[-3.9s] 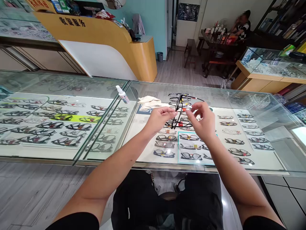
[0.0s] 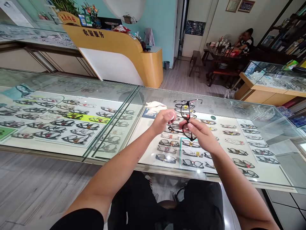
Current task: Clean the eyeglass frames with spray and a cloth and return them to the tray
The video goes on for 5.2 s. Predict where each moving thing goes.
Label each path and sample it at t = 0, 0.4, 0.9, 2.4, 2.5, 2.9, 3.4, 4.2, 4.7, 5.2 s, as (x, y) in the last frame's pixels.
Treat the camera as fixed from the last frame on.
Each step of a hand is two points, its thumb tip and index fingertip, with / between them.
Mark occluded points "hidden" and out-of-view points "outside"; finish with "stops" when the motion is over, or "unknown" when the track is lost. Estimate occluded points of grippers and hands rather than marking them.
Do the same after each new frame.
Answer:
black eyeglasses with red tag: (188, 120) (185, 123) (192, 117) (198, 114) (198, 114) (199, 113) (199, 113) (198, 113) (199, 114) (194, 120)
small white spray bottle: (171, 119) (175, 122) (179, 126) (133, 100) (133, 100) (134, 101) stops
cream cleaning cloth: (155, 107) (155, 107) (155, 107) (155, 107) (155, 107) (155, 107) (155, 107) (158, 102) (160, 103) (175, 122)
left hand: (175, 112)/(173, 123) (178, 115)/(174, 124) (188, 127)/(178, 132) (137, 98)/(136, 101) (138, 99)/(136, 101) (139, 102)/(135, 99) (158, 104)/(160, 104) (156, 102)/(156, 98) (155, 93)/(154, 94) (176, 106)/(174, 115)
right hand: (188, 124)/(180, 127) (185, 126)/(177, 130) (193, 120)/(186, 123) (201, 114)/(191, 115) (201, 113)/(192, 115) (201, 114)/(192, 115) (201, 114)/(192, 115) (200, 114)/(191, 116) (201, 113)/(192, 116) (197, 119)/(187, 126)

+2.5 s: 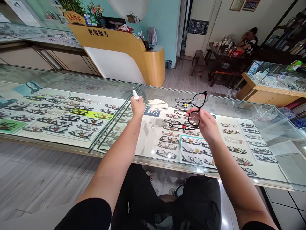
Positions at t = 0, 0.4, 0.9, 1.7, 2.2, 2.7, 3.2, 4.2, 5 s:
black eyeglasses with red tag: (197, 110) (198, 110) (198, 109) (197, 110) (198, 110) (193, 116) (187, 120) stops
cream cleaning cloth: (158, 104) (158, 104) (158, 104) (160, 99) (161, 99) (175, 113) (175, 115) (177, 115) (179, 113)
left hand: (141, 96)/(139, 98) (142, 99)/(138, 97) (160, 101)/(162, 101) (158, 99)/(158, 95) (157, 91)/(156, 91) (176, 102)/(175, 111) (181, 108)/(181, 117) (181, 108)/(183, 117) (188, 119)/(185, 115)
right hand: (200, 110)/(191, 111) (199, 110)/(191, 111) (200, 110)/(191, 112) (199, 110)/(191, 112) (200, 110)/(192, 112) (196, 115)/(187, 121) (187, 120)/(180, 127) (184, 122)/(177, 130) (186, 121)/(179, 131)

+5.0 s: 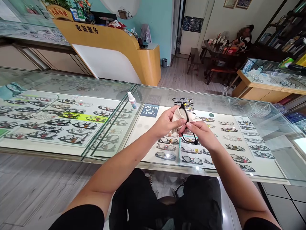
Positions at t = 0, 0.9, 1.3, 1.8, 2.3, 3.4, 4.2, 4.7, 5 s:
black eyeglasses with red tag: (187, 125) (186, 126) (188, 123) (196, 119) (197, 122) (194, 116) (190, 118) stops
cream cleaning cloth: (181, 118) (181, 120) (179, 120) (178, 112) (185, 113) (192, 130) stops
left hand: (188, 121)/(185, 116) (184, 109)/(183, 117) (181, 109)/(181, 113) (176, 105)/(180, 101) (182, 120)/(192, 106) (193, 122)/(190, 129) (194, 121)/(186, 128) (198, 133)/(191, 128) (198, 130)/(190, 130)
right hand: (186, 123)/(179, 133) (184, 124)/(177, 134) (188, 121)/(181, 132) (199, 116)/(188, 122) (197, 116)/(186, 125) (199, 116)/(197, 117) (192, 117)/(188, 121) (194, 116)/(189, 116) (192, 116)/(187, 117)

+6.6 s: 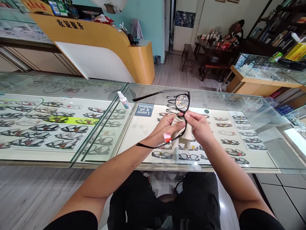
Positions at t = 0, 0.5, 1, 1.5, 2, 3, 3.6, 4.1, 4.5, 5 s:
black eyeglasses with red tag: (182, 115) (186, 111) (181, 116) (177, 122) (176, 123) (176, 125) (175, 125) (182, 125) (191, 127) (180, 138)
cream cleaning cloth: (182, 130) (179, 128) (167, 121) (170, 120) (169, 121) (169, 125) (168, 125) (165, 128) (163, 131) (155, 146)
left hand: (188, 127)/(184, 122) (182, 116)/(180, 122) (171, 107)/(173, 110) (178, 115)/(175, 119) (174, 111)/(173, 120) (179, 120)/(173, 118) (178, 120)/(173, 118) unknown
right hand: (184, 114)/(181, 118) (188, 110)/(185, 115) (184, 114)/(180, 118) (178, 120)/(175, 126) (176, 121)/(173, 126) (177, 124)/(174, 129) (176, 123)/(175, 129) (184, 119)/(181, 126) (199, 129)/(193, 129) (189, 138)/(185, 140)

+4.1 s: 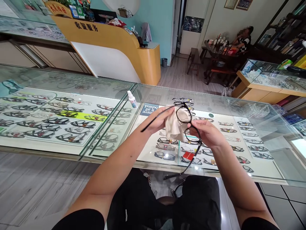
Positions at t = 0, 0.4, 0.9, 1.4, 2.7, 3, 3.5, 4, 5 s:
black eyeglasses with red tag: (189, 127) (198, 129) (187, 139) (188, 118) (193, 116) (194, 116) (191, 117) (190, 116) (192, 115)
cream cleaning cloth: (172, 129) (170, 131) (162, 145) (170, 138) (179, 135) (181, 133) (181, 132) (183, 130) (182, 127)
right hand: (191, 121)/(187, 128) (206, 132)/(201, 131) (195, 140)/(191, 142) (203, 130)/(200, 130) (194, 117)/(191, 119) (194, 118)/(190, 120) (191, 119)/(188, 122) (190, 118)/(187, 120) (192, 117)/(189, 118)

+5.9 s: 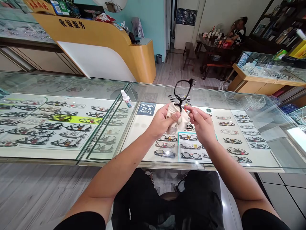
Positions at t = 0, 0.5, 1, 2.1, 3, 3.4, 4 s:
black eyeglasses with red tag: (181, 102) (191, 109) (193, 107) (198, 108) (191, 117) (185, 105) (193, 92)
cream cleaning cloth: (177, 118) (183, 121) (181, 122) (154, 108) (146, 101) (146, 101) hidden
left hand: (182, 114)/(179, 110) (190, 122)/(189, 116) (180, 108)/(180, 118) (148, 91)/(144, 87) (181, 124)/(179, 102) (175, 113)/(167, 93) (176, 110)/(162, 72)
right hand: (193, 109)/(185, 107) (191, 112)/(187, 112) (196, 108)/(192, 113) (202, 106)/(201, 113) (193, 113)/(190, 120) (208, 100)/(195, 105) (229, 89)/(210, 90)

